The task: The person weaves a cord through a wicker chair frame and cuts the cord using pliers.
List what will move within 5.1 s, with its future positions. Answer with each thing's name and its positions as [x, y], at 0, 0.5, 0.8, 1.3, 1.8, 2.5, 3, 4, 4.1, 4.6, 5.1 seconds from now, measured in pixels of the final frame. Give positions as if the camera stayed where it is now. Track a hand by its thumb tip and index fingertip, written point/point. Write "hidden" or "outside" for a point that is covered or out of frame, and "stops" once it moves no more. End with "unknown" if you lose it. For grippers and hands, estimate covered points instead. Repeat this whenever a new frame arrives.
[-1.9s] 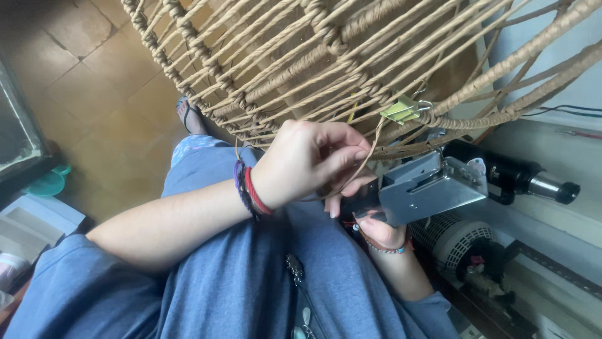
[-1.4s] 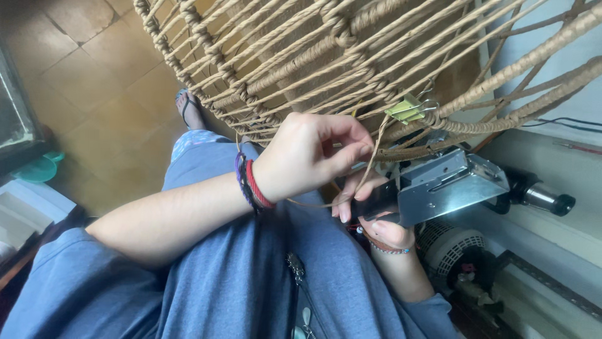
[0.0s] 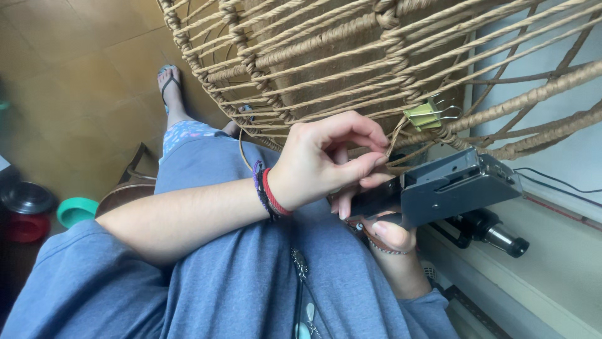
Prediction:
grey metal plier stapler: [447, 188] [449, 190] [450, 189] [453, 187] [448, 187] [444, 181] [430, 185] [388, 178] [382, 179] [378, 182] [378, 181]
tan paper cord: [388, 153] [390, 154] [390, 153] [386, 154] [389, 152] [352, 191] [377, 152] [371, 143] [373, 141] [365, 140] [367, 142]
left hand: [383, 158]/[381, 145] [388, 158]/[373, 147] [390, 161]/[373, 153] [368, 160]/[376, 153] [378, 150]/[378, 153] [381, 148]/[379, 147] [370, 156]/[343, 159] [370, 146]/[371, 172] [367, 145]/[369, 174] [362, 144]/[359, 173] [365, 148]/[362, 177]
right hand: [378, 203]/[370, 183] [377, 205]/[368, 174] [381, 224]/[369, 185] [382, 230]/[372, 185] [383, 228]/[370, 186] [380, 205]/[364, 183] [380, 226]/[357, 191] [382, 197]/[392, 165] [381, 194]/[389, 166] [371, 190]/[377, 169] [368, 192]/[383, 166]

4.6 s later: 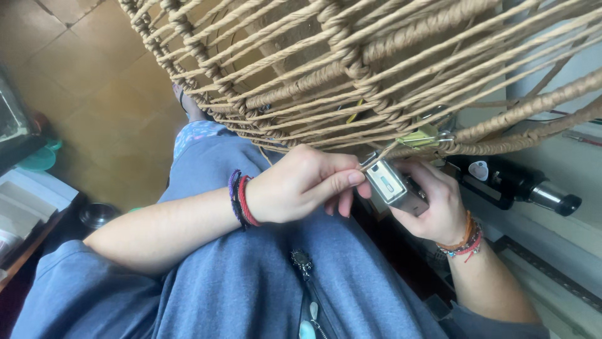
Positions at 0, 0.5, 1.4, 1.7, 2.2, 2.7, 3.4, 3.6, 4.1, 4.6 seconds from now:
grey metal plier stapler: [391, 186] [391, 185] [431, 204] [436, 207] [418, 207] [420, 207] [437, 208] [426, 211] [436, 212] [435, 208]
tan paper cord: [363, 168] [366, 169] [387, 155] [387, 147] [392, 144] [393, 143] [396, 144] [395, 143] [389, 171] [381, 176]
left hand: [360, 175]/[362, 199] [363, 178]/[366, 203] [359, 165]/[378, 161] [362, 170]/[383, 163] [375, 174]/[375, 159] [372, 165]/[377, 160] [369, 173]/[370, 169] [376, 173]/[371, 168] [376, 173]/[363, 178] [371, 168]/[367, 183]
right hand: [385, 195]/[389, 173] [382, 198]/[394, 168] [372, 228]/[366, 193] [365, 232]/[355, 198] [360, 235]/[344, 208] [359, 230]/[348, 203] [369, 236]/[354, 206] [365, 235]/[347, 211] [373, 235]/[351, 201] [365, 227]/[350, 198]

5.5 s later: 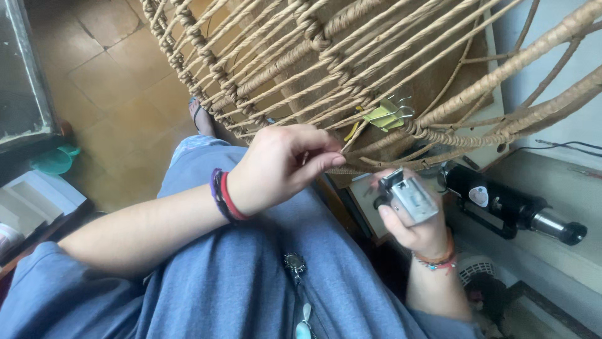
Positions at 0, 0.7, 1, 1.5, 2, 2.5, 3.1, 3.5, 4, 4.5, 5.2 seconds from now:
grey metal plier stapler: [407, 196] [374, 182] [375, 184] [371, 176] [388, 182] [372, 194] [289, 179] [303, 208] [323, 207] [302, 201] [317, 196]
yellow and black pliers: [352, 130] [352, 130] [352, 130] [352, 130] [352, 130] [352, 130] [352, 130] [365, 113] [344, 162] [397, 227] [386, 224]
left hand: [343, 163]/[337, 158] [333, 155]/[328, 164] [330, 153]/[327, 162] [332, 153]/[326, 162] [334, 156]/[334, 166] [338, 193]/[341, 149] [296, 144]/[297, 174] [317, 162]/[323, 155] [348, 158]/[352, 163] [340, 159]/[349, 171] [335, 164]/[340, 158]
right hand: [382, 206]/[379, 180] [367, 198]/[372, 167] [362, 201]/[374, 167] [359, 185]/[362, 167] [369, 199]/[373, 177] [356, 203]/[374, 169] [347, 194]/[345, 193] [337, 123]/[374, 116] [336, 170]/[351, 158] [393, 246]/[395, 227] [400, 267]/[410, 217]

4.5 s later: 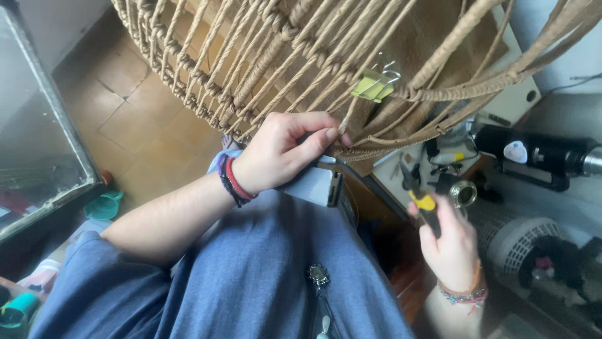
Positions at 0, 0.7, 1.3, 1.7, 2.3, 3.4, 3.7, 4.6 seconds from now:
grey metal plier stapler: [309, 184] [321, 175] [329, 174] [284, 161] [281, 159] [297, 163] [311, 183] [309, 191]
yellow and black pliers: [420, 196] [401, 191] [398, 179] [400, 178] [407, 180] [419, 175] [396, 172] [416, 173]
left hand: [335, 134]/[349, 146] [332, 141]/[337, 135] [336, 143]/[330, 141] [341, 144]/[336, 131] [339, 143]/[334, 133] [331, 139]/[323, 143] [325, 130]/[337, 147] [334, 141]/[334, 146]
right hand: [422, 217]/[419, 197] [428, 233]/[426, 180] [429, 222]/[421, 168] [430, 221]/[420, 170] [436, 222]/[424, 170] [453, 211]/[432, 166] [416, 208]/[391, 188] [441, 203]/[411, 158]

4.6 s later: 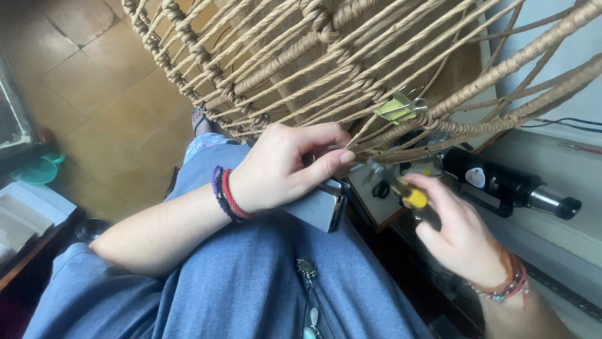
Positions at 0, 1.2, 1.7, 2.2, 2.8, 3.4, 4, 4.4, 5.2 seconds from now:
grey metal plier stapler: [313, 204] [309, 199] [309, 195] [299, 209] [391, 230] [392, 220] [402, 163] [388, 166] [376, 171]
yellow and black pliers: [412, 196] [388, 158] [380, 159] [368, 188] [359, 156] [368, 157] [368, 157] hidden hidden
tan paper cord: [350, 145] [357, 135] [352, 132] [333, 133] [333, 133] [333, 133] [333, 133] [352, 148] [351, 151]
left hand: [349, 157]/[344, 160] [342, 150]/[353, 156] [345, 146]/[341, 165] [311, 157]/[332, 146] [408, 189]/[408, 211] [417, 245]/[405, 202] [344, 155]/[330, 134] [358, 158]/[355, 175] [350, 154]/[343, 170]
right hand: [427, 226]/[405, 178] [410, 176]/[402, 150] [401, 172]/[395, 148] [356, 203]/[368, 183] [345, 156]/[362, 156] [379, 250]/[376, 220] [387, 186]/[388, 169] [385, 180]/[391, 153] [366, 182]/[376, 160]

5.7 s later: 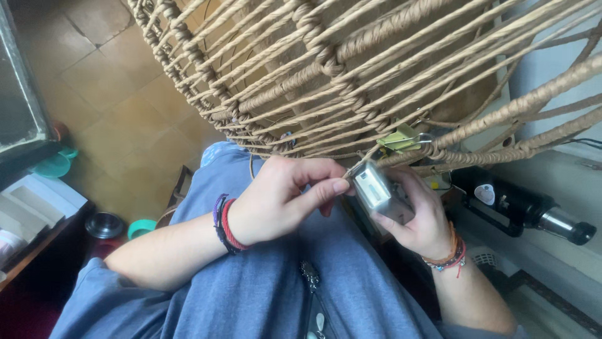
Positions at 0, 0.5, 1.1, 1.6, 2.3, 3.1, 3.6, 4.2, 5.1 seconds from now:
grey metal plier stapler: [378, 191] [403, 194] [408, 201] [424, 203] [370, 246] [345, 227] [354, 220] [460, 222] [401, 195]
tan paper cord: [350, 173] [351, 167] [355, 171] [357, 171] [356, 167] [368, 167] [349, 166] [366, 156] [354, 170]
left hand: [346, 181]/[347, 198] [345, 173]/[356, 183] [350, 180]/[361, 191] [348, 179]/[357, 193] [345, 185]/[358, 181] [352, 193]/[345, 186] [336, 177]/[350, 187] [362, 171]/[365, 190] [341, 175]/[345, 206]
right hand: [368, 212]/[383, 174] [380, 215]/[394, 179] [379, 222]/[381, 192] [393, 258]/[388, 181] [395, 183]/[380, 192] [368, 181]/[372, 170] [393, 171]/[378, 157] [451, 265]/[419, 204] [389, 212]/[397, 179]

